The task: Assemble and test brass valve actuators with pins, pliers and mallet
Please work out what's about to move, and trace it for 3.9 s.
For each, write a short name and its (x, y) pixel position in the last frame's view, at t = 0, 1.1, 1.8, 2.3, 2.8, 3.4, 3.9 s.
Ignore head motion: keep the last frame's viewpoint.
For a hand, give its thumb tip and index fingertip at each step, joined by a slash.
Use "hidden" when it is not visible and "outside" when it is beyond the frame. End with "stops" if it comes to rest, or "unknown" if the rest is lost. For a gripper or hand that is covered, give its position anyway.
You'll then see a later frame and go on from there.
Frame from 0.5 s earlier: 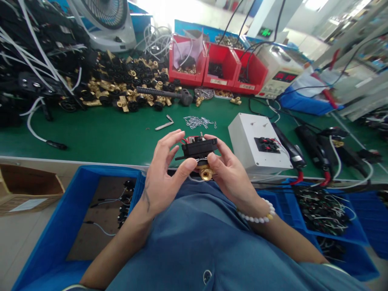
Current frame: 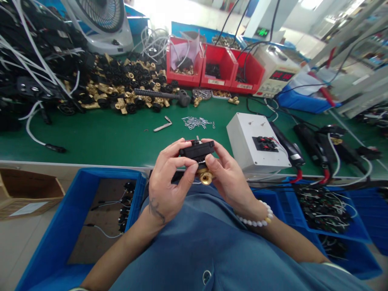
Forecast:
left hand: (194, 165)/(194, 164) (197, 158)/(193, 152) (212, 174)/(185, 137) (212, 173)/(187, 143) (186, 152)/(183, 140) (184, 151)/(184, 140) (183, 152)/(183, 139)
right hand: (205, 154)/(202, 141) (248, 117)/(249, 118) (250, 115)/(249, 117) (251, 115)/(250, 118) (254, 111)/(252, 121) stops

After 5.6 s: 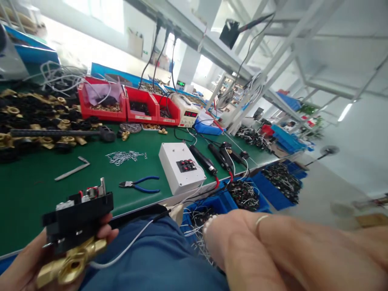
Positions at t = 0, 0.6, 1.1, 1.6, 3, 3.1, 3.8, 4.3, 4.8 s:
assembled black actuator with brass valve: hidden hidden (85, 220) (90, 213) (97, 212) (98, 214) (106, 215) stops

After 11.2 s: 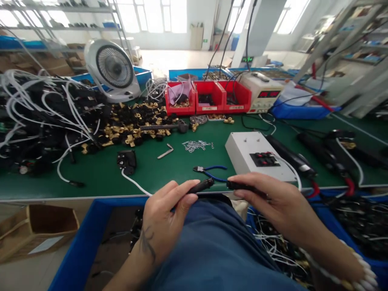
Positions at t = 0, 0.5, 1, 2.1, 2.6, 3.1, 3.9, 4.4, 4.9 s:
black actuator with white cable: (127, 161) (127, 161) (127, 161) (127, 164) (168, 170) (175, 174) stops
brass valve body with black collar: hidden hidden hidden hidden hidden hidden (190, 185) (194, 189) (196, 204)
test cable with black connector: (239, 186) (231, 193) (228, 198) (210, 197) (210, 197) (210, 197) hidden hidden hidden
left hand: (192, 191)/(198, 184) (200, 198)/(205, 190) (200, 197)/(198, 215) (142, 167)/(131, 159) (162, 176)/(167, 161) (132, 138)/(130, 137) (192, 191)/(189, 192) (188, 195)/(187, 177) (204, 222)/(204, 187)
right hand: (236, 188)/(228, 184) (235, 194)/(222, 189) (235, 198)/(222, 194) (251, 135)/(250, 134) (251, 137)/(245, 140) (267, 128)/(260, 127) (194, 198)/(191, 180) (197, 201)/(194, 185) (193, 223)/(192, 190)

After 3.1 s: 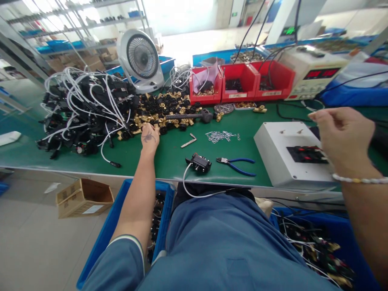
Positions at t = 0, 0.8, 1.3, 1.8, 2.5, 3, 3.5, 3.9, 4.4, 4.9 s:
black actuator with white cable: (200, 164) (200, 164) (200, 164) (200, 164) (203, 163) (200, 155) (217, 166) (210, 161) (214, 164) (216, 164)
brass valve body with black collar: hidden (218, 174) (224, 178) (228, 192) (230, 180) (219, 190) (221, 200) (222, 187) (223, 187) (225, 183)
left hand: (158, 127)/(157, 127) (221, 180)/(218, 180) (220, 183)/(217, 166) (236, 210)/(238, 176) (207, 165)/(201, 157) (188, 146)/(198, 150) (207, 169)/(214, 146) (198, 168)/(205, 141) (212, 174)/(217, 145) (211, 173)/(215, 148)
right hand: (318, 117)/(306, 116) (224, 187)/(218, 170) (227, 189)/(222, 175) (224, 209)/(221, 179) (233, 191)/(226, 178) (225, 199)/(213, 183) (232, 202)/(215, 186) (228, 187)/(216, 177) (223, 189)/(217, 174) (223, 185)/(218, 169)

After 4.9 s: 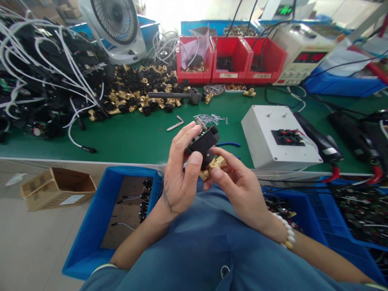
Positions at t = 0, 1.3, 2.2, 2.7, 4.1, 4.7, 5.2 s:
black actuator with white cable: (202, 143) (223, 148) (214, 152) (214, 151) (188, 144) (188, 146) (194, 150)
brass valve body with black collar: (212, 165) (241, 176) (232, 180) (229, 173) (198, 152) (199, 156) (208, 170)
small metal pin: hidden hidden hidden hidden (212, 117) (198, 129) (203, 148)
left hand: (197, 153)/(202, 126) (248, 186)/(224, 142) (231, 188)/(208, 143) (229, 180)/(210, 146) (199, 158)/(185, 138) (200, 163)/(185, 138) (209, 177)/(191, 137)

